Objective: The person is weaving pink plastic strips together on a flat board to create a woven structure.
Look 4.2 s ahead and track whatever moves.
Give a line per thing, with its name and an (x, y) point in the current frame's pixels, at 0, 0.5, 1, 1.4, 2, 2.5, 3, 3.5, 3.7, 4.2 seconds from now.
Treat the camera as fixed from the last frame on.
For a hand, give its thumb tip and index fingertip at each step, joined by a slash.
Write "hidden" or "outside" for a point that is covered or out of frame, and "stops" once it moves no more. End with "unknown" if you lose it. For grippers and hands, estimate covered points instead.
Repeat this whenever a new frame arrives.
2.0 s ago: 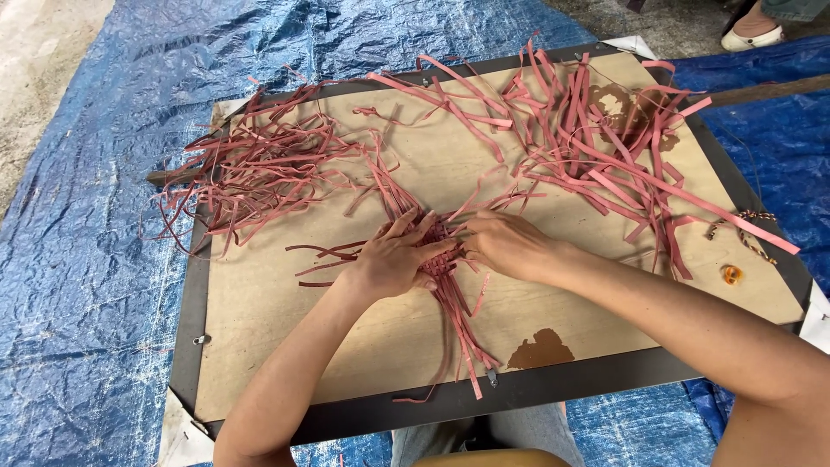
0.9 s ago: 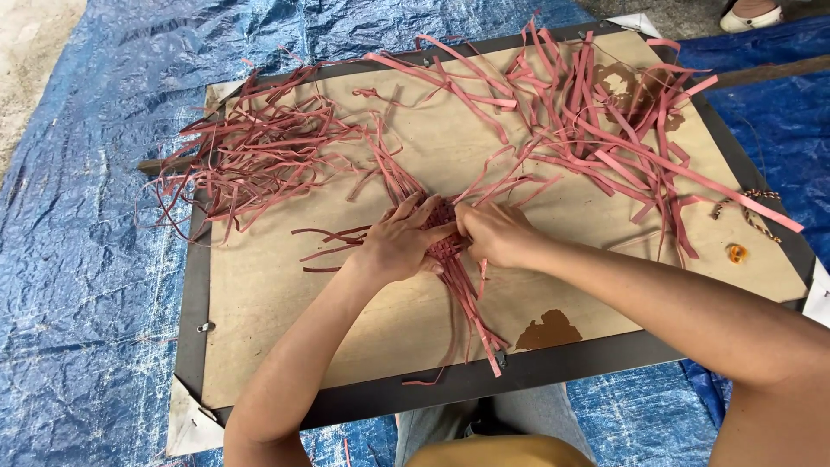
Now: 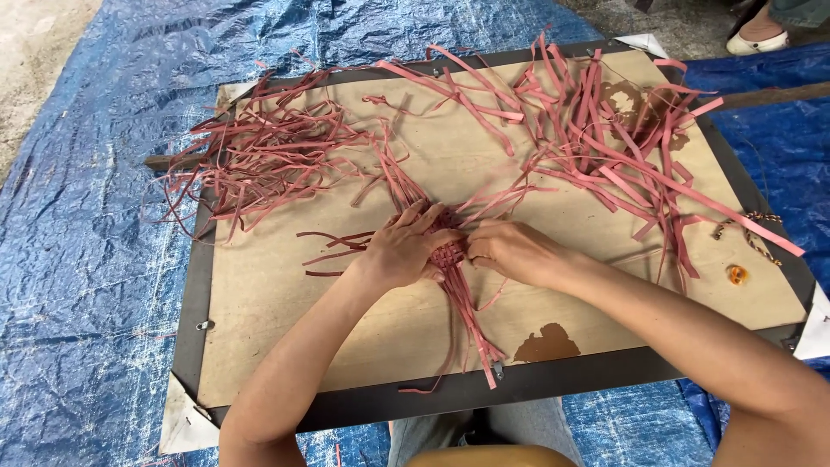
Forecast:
pink woven strip panel: (441, 241) (445, 239) (444, 237) (444, 238) (444, 240) (446, 241) (447, 238) (444, 237) (446, 234) (448, 224)
left hand: (445, 279)/(458, 235) (446, 278)/(460, 239) (449, 280)/(442, 205) (449, 281)/(443, 210) (449, 281)/(446, 216) (447, 282)/(443, 231) (438, 280)/(433, 258) (424, 257)/(413, 272) (425, 260)/(419, 261) (433, 253)/(425, 252)
right hand: (473, 262)/(475, 262) (471, 263)/(468, 237) (469, 266)/(466, 246) (470, 258)/(468, 243) (473, 253)/(469, 244) (471, 254)/(470, 243) (470, 254)/(469, 245) (470, 254)/(468, 245) (467, 255)/(469, 245) (462, 251)/(474, 239)

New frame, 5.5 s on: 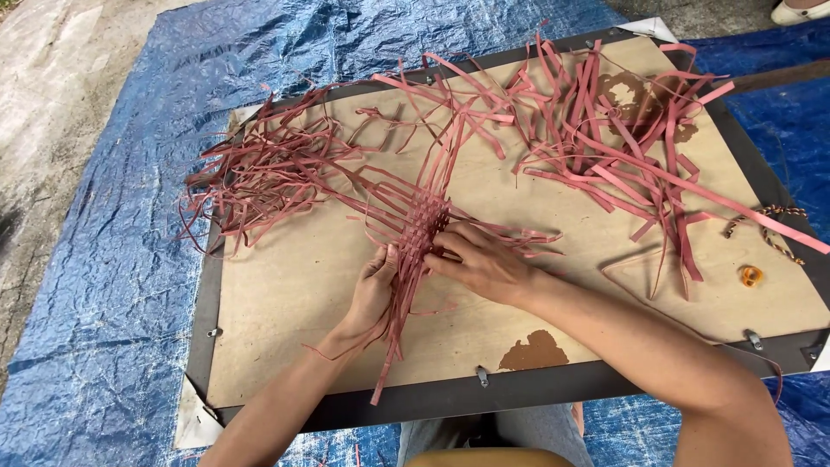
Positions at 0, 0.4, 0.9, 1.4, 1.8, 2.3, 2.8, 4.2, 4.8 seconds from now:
pink woven strip panel: (424, 224) (419, 225) (417, 228) (419, 225) (422, 224) (422, 222) (406, 225) (399, 226) (393, 228)
left hand: (390, 240)/(405, 251) (415, 245)/(427, 241) (420, 247)/(433, 244) (414, 263)/(423, 268) (416, 276)/(423, 253) (420, 272)/(409, 283) (409, 253)/(413, 256) (405, 255)/(400, 265) (402, 250)/(398, 262)
right hand: (438, 264)/(432, 262) (433, 267)/(435, 269) (423, 272)/(430, 270) (421, 259)/(431, 263) (379, 266)/(380, 254) (382, 245)/(388, 239) (446, 243)/(443, 240) (475, 274)/(472, 264) (465, 273)/(447, 277)

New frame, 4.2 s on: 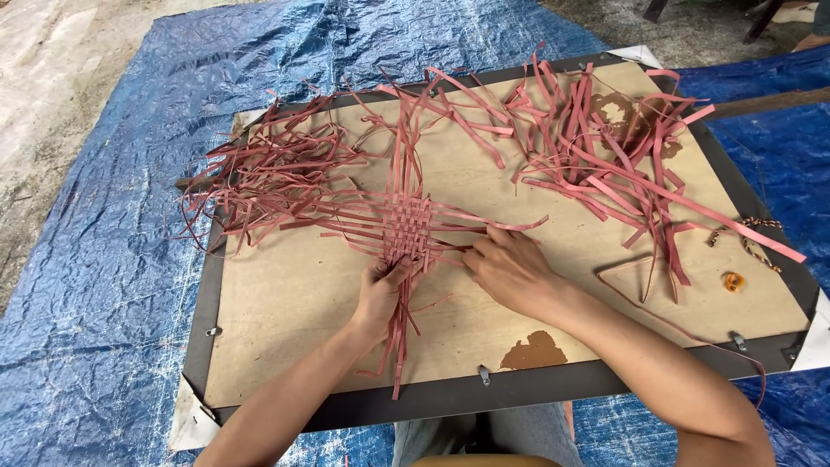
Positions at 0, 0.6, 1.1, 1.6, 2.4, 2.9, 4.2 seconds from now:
left hand: (412, 255)/(407, 265) (412, 249)/(408, 260) (401, 247)/(390, 269) (402, 243)/(386, 271) (399, 256)/(384, 281) (413, 237)/(390, 271) (416, 244)/(410, 281)
right hand: (477, 276)/(475, 266) (472, 271)/(455, 275) (452, 256)/(447, 254) (431, 251)/(426, 252) (419, 251)/(420, 251) (417, 247)/(420, 258) (418, 254)/(420, 245)

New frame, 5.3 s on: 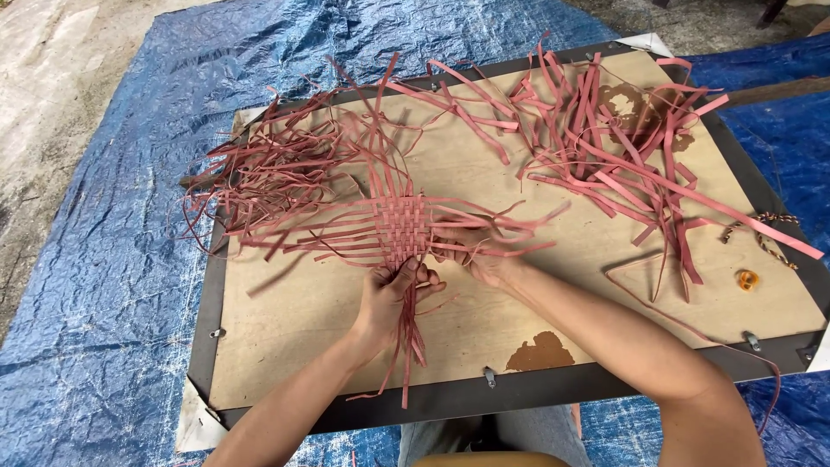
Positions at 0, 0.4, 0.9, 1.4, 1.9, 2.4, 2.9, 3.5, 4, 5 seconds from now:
pink woven strip panel: (403, 230) (405, 231) (405, 236) (406, 230) (384, 221) (397, 228) (404, 227) (417, 217) (415, 218) (402, 234)
left hand: (415, 256)/(423, 278) (416, 255)/(428, 277) (420, 254)/(439, 265) (416, 256)/(432, 266) (400, 247)/(414, 257) (415, 250)/(428, 253) (428, 259)/(440, 254) (405, 252)/(411, 266) (412, 256)/(414, 259) (439, 276)/(428, 263)
right hand: (427, 223)/(431, 227) (428, 239)/(435, 233) (430, 242)/(436, 242) (414, 241)/(424, 247) (460, 249)/(440, 207) (408, 259)/(411, 255) (416, 257)/(423, 256) (432, 245)/(440, 250) (434, 250)/(431, 241) (422, 266)/(434, 268)

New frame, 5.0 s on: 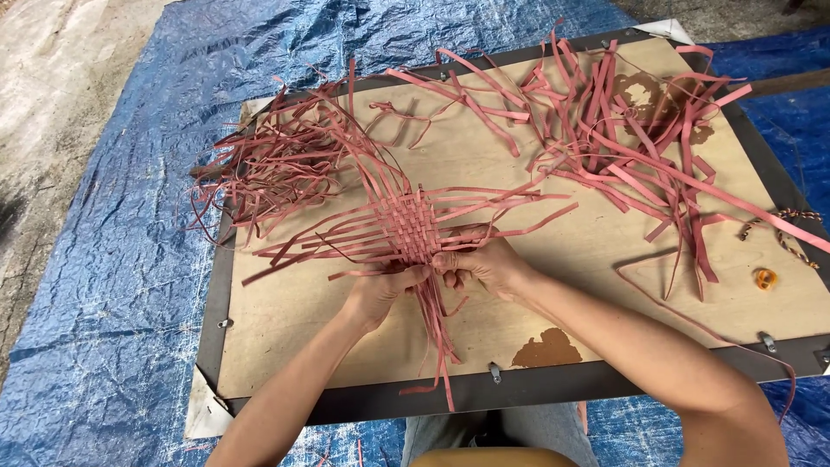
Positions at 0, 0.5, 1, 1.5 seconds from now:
left hand: (446, 268)/(435, 255) (433, 263)/(424, 242) (432, 262)/(424, 246) (428, 266)/(429, 252)

